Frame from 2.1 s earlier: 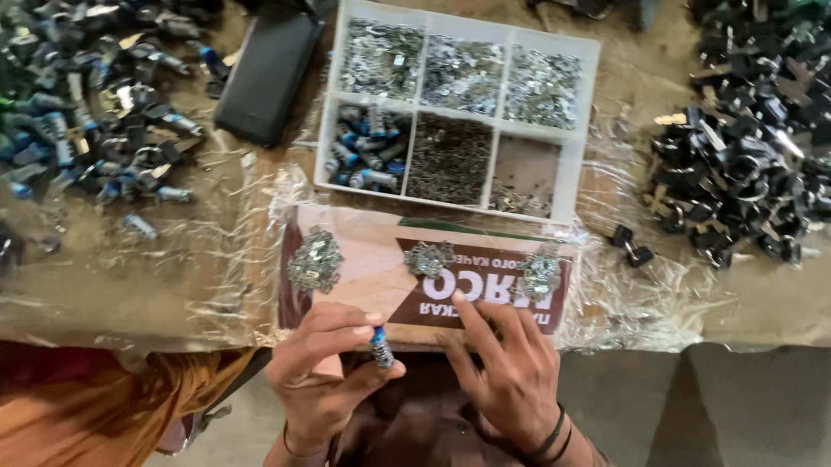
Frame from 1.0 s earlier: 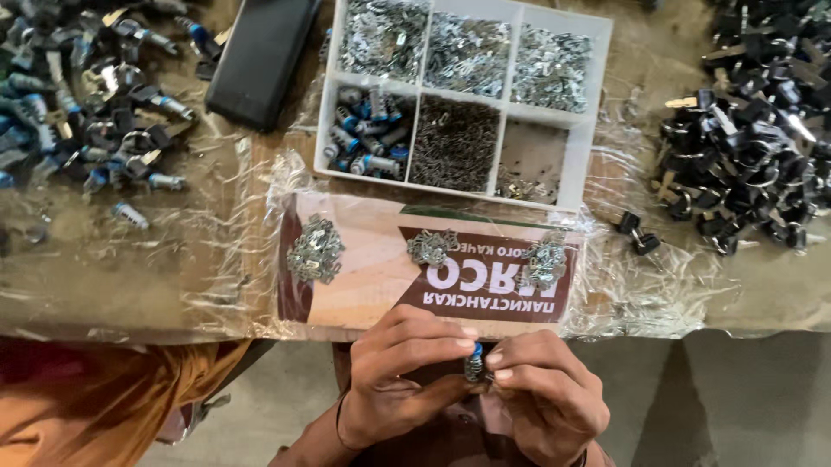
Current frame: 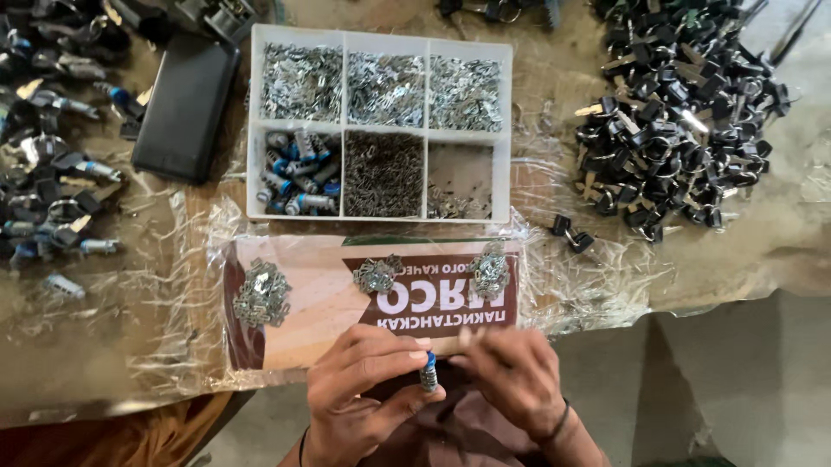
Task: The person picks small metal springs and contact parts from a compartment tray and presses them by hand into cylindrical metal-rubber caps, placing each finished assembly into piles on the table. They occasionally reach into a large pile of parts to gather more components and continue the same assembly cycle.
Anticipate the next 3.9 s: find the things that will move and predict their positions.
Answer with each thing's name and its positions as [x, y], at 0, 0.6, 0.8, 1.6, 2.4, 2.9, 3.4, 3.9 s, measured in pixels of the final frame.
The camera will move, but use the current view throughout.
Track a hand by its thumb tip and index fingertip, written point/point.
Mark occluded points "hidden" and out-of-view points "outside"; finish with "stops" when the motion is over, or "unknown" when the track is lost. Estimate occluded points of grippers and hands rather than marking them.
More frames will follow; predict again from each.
metal lock cylinder with blue cap: [428, 372] [449, 383] [448, 383] [434, 355] [447, 372] [433, 362] [424, 361] [446, 372]
black-headed keys on a ring: [571, 235] [571, 235] [571, 235] [572, 241] [478, 364] [466, 356] [455, 356] [472, 373]
left hand: [441, 394]/[420, 354] [452, 400]/[439, 367] [453, 396]/[441, 366] [430, 370]/[433, 345] [440, 376]/[442, 358] [438, 374]/[415, 351] [428, 370]/[408, 353] [419, 392]/[430, 379]
right hand: [454, 361]/[465, 336] [464, 398]/[472, 389] [461, 389]/[473, 378] [558, 241]/[583, 223] [477, 368]/[475, 339] [467, 360]/[460, 339] [448, 361]/[449, 338] [493, 368]/[492, 350]

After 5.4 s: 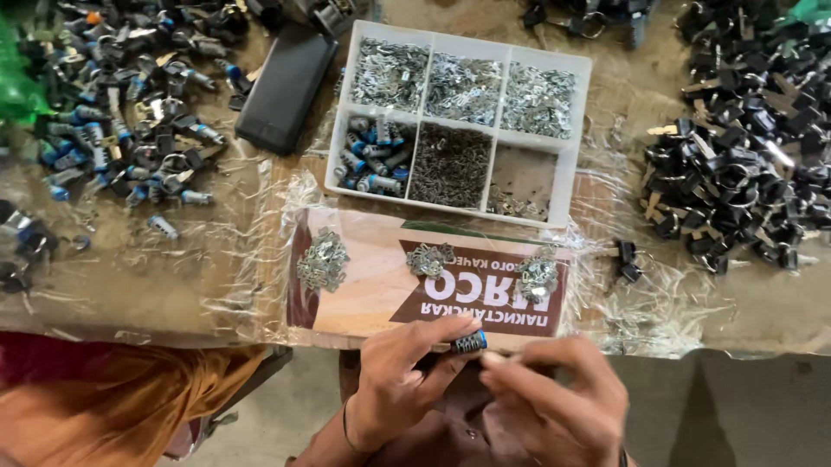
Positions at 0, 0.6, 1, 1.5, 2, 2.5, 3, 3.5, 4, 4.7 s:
metal lock cylinder with blue cap: [469, 342] [474, 348] [386, 321] [401, 324] [417, 333] [462, 352] [466, 357] [476, 407] [473, 389] [466, 355]
left hand: [470, 352]/[465, 319] [467, 367]/[466, 326] [389, 328]/[368, 299] [401, 333]/[382, 296] [417, 342]/[401, 309] [458, 362]/[461, 333] [464, 371]/[465, 336] [467, 421]/[485, 342] [465, 405]/[481, 339] [465, 363]/[468, 340]
right hand: [494, 377]/[501, 358] [485, 372]/[483, 352] [471, 317]/[476, 307] [431, 334]/[452, 294] [435, 363]/[455, 312] [502, 372]/[508, 355] [502, 388]/[507, 378] [484, 398]/[482, 395] [525, 360]/[504, 342] [618, 271]/[643, 260]

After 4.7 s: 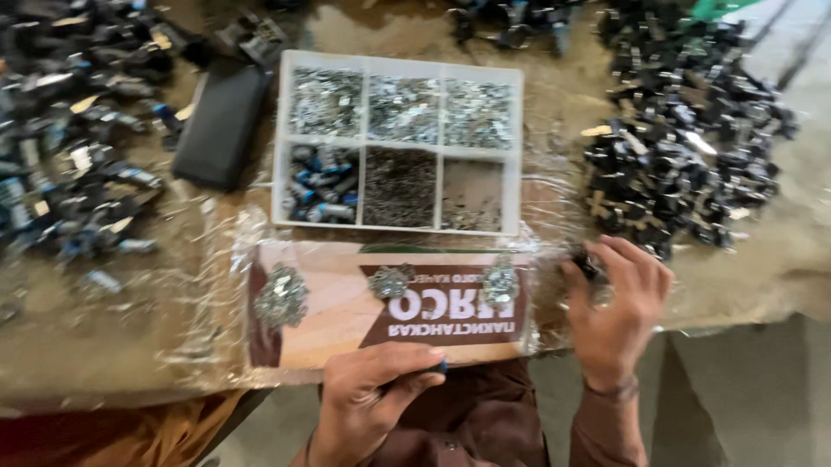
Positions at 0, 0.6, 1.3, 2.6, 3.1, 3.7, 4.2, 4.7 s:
black-headed keys on a ring: [587, 263] [496, 360] [468, 355] hidden hidden hidden hidden hidden
black-headed keys on a ring: hidden hidden hidden hidden hidden [736, 163] [546, 343] [569, 304]
left hand: [435, 376]/[435, 353] [442, 374]/[435, 354] [436, 373]/[419, 360] [400, 363]/[372, 330] [376, 334]/[358, 306] [424, 336]/[409, 300] [513, 357]/[525, 329] [417, 321]/[413, 309]
right hand: [572, 264]/[592, 251] [492, 366]/[496, 349] [463, 367]/[464, 345] [601, 150]/[598, 105] [613, 56]/[658, 18] [693, 129]/[694, 126] [528, 369]/[532, 322] [553, 308]/[558, 291]

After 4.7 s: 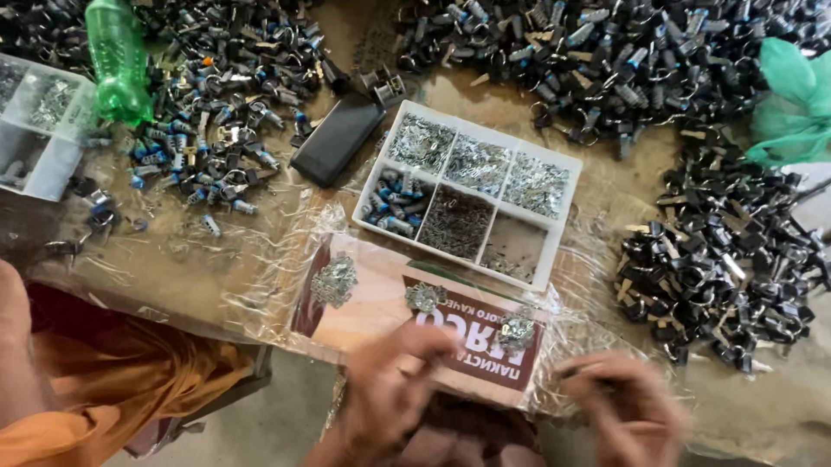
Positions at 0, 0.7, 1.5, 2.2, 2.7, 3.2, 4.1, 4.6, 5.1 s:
black-headed keys on a ring: [591, 381] [612, 354] [613, 334] stops
metal lock cylinder with blue cap: hidden [418, 199] [479, 325] [446, 248] [463, 251] stops
left hand: [450, 347]/[451, 335] [417, 212]/[430, 184] [471, 338]/[478, 302] [451, 267]/[444, 224] [457, 270]/[457, 228] [459, 272]/[455, 230] [465, 276]/[457, 238] stops
right hand: [575, 384]/[584, 369] [590, 326]/[596, 315] [488, 338]/[484, 322] [481, 258]/[487, 240] [483, 267]/[486, 257] [483, 266]/[488, 266] [486, 268]/[480, 273] [475, 275]/[477, 268] [487, 248]/[495, 243]

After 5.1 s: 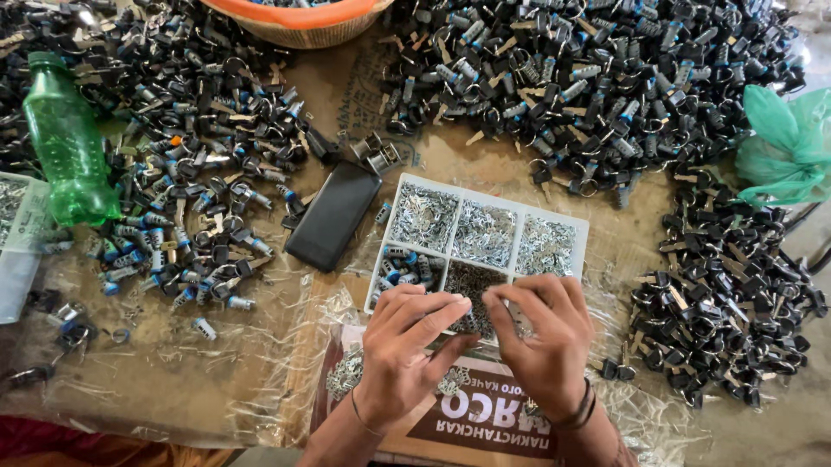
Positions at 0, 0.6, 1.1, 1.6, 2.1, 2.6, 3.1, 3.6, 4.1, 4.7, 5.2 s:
metal lock cylinder with blue cap: [469, 320] [471, 323] [467, 313] [470, 312] [471, 313] [471, 313] [467, 317] [440, 313] [461, 317] [467, 317] [470, 317]
left hand: [473, 337]/[463, 305] [471, 336]/[466, 307] [469, 327]/[464, 292] [474, 325]/[463, 293] [471, 327]/[462, 294] [473, 327]/[464, 293] [463, 329]/[462, 297] [437, 327]/[438, 300] [460, 331]/[458, 297] [470, 330]/[469, 296] [475, 330]/[469, 298]
right hand: [489, 300]/[496, 294] [485, 325]/[488, 314] [493, 297]/[500, 287] [490, 289]/[493, 277] [482, 308]/[484, 308] [484, 306]/[486, 303] [471, 314]/[475, 307] [460, 313]/[468, 308] [473, 306]/[476, 302] [472, 318]/[477, 308] [483, 316]/[482, 315]

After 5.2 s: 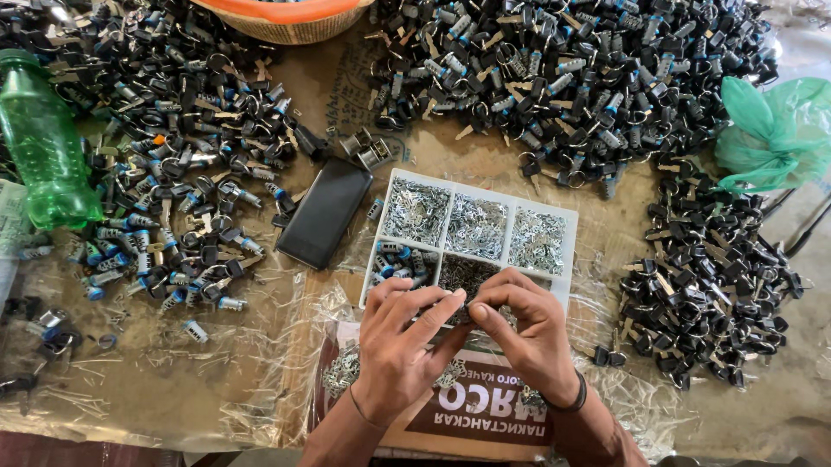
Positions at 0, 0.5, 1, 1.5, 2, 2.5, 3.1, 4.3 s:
metal lock cylinder with blue cap: [462, 311] [465, 311] [459, 303] [461, 307] [460, 305] [460, 306] [460, 308] [315, 417]
left hand: [468, 324]/[461, 293] [464, 324]/[464, 295] [464, 319]/[456, 285] [463, 321]/[461, 288] [464, 319]/[453, 289] [466, 318]/[455, 287] [462, 322]/[456, 289] [332, 434]/[295, 396]
right hand: [474, 310]/[474, 310] [474, 310]/[481, 294] [485, 289]/[489, 284] [469, 306]/[472, 295] [472, 282]/[480, 273] [478, 311]/[479, 305] [472, 316]/[474, 308] [458, 449]/[467, 433]

